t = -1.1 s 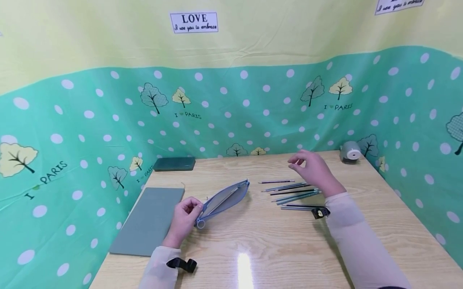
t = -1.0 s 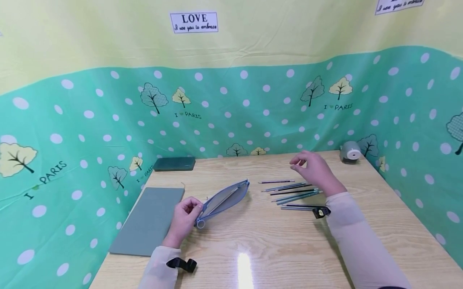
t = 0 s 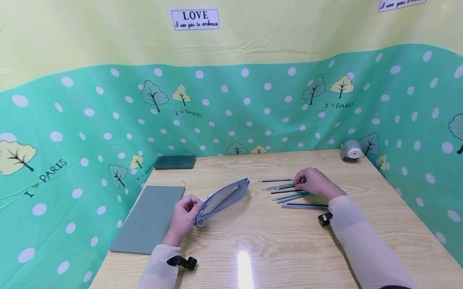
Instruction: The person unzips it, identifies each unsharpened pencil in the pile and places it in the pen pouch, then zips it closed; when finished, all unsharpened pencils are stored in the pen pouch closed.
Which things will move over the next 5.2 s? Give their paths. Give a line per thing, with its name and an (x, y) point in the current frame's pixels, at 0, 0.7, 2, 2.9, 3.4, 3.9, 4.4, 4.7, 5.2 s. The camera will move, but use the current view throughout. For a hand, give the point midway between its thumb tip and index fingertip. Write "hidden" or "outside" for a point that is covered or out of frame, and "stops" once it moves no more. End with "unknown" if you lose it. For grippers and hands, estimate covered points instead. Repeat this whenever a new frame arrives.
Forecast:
black striped unsharpened pencil: (294, 190) (295, 190) (294, 187) (286, 180) (278, 179) (259, 183) (241, 191) (232, 197) (224, 203)
right hand: (294, 187) (295, 190) (295, 188) (290, 179) (281, 180) (264, 183) (247, 189) (238, 193) (228, 199)

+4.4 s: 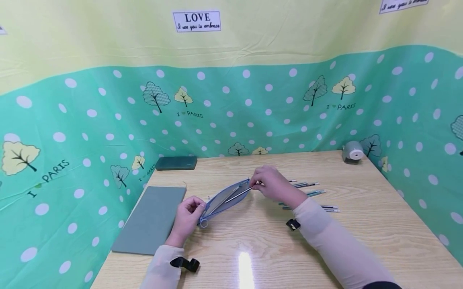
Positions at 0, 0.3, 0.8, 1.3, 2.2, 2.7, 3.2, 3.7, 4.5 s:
black striped unsharpened pencil: (242, 192) (234, 198) (225, 203) (222, 206) (222, 205) (224, 202) hidden hidden hidden
right hand: (248, 189) (239, 194) (229, 200) (224, 204) (226, 201) (235, 199) (257, 195) (281, 192) (301, 185)

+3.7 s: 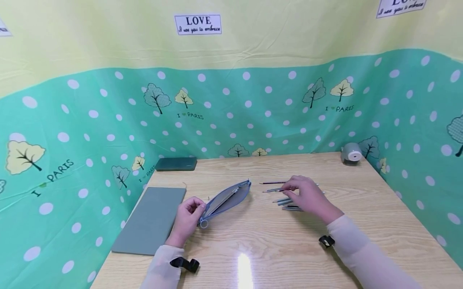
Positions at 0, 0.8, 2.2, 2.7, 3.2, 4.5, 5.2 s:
teal unsharpened pencil: (289, 202) (289, 202) (302, 197) (302, 197) (301, 198) (292, 189) (272, 188)
right hand: (281, 192) (300, 186) (309, 196) (309, 196) (310, 199) (303, 190) (281, 187)

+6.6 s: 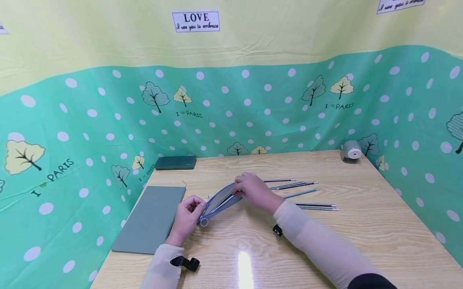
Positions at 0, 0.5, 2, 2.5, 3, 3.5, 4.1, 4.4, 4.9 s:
right hand: (232, 197) (231, 196) (257, 192) (284, 195) (306, 195) (316, 194) (320, 202) (320, 206) (322, 212)

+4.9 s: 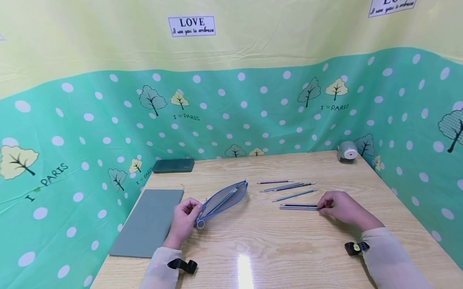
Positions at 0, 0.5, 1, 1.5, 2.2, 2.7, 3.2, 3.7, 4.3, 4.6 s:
light blue striped unsharpened pencil: (307, 210) (307, 209) (307, 209) (307, 210) (305, 200) (302, 191) (296, 187) (279, 186) (259, 187) (253, 187)
right hand: (319, 213) (319, 213) (319, 214) (318, 214) (317, 204) (318, 195) (310, 188) (292, 184) (273, 183) (268, 183)

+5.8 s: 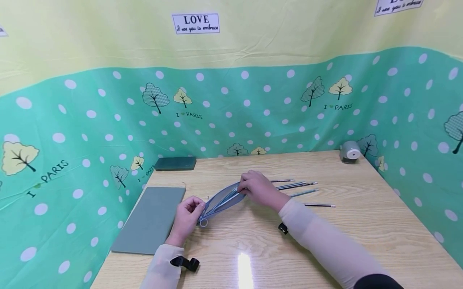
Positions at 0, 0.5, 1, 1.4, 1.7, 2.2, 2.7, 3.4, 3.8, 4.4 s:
blue mesh zipper pen pouch: (225, 199) (225, 200) (225, 200) (226, 199) (228, 201) (227, 205) (229, 203) (233, 201) (238, 201) (241, 202)
left hand: (201, 206) (201, 205) (201, 205) (201, 206) (201, 206) (202, 207) (201, 210) (209, 219) (212, 223) (217, 220)
right hand: (237, 194) (232, 197) (233, 195) (236, 193) (248, 185) (249, 193) (251, 187) stops

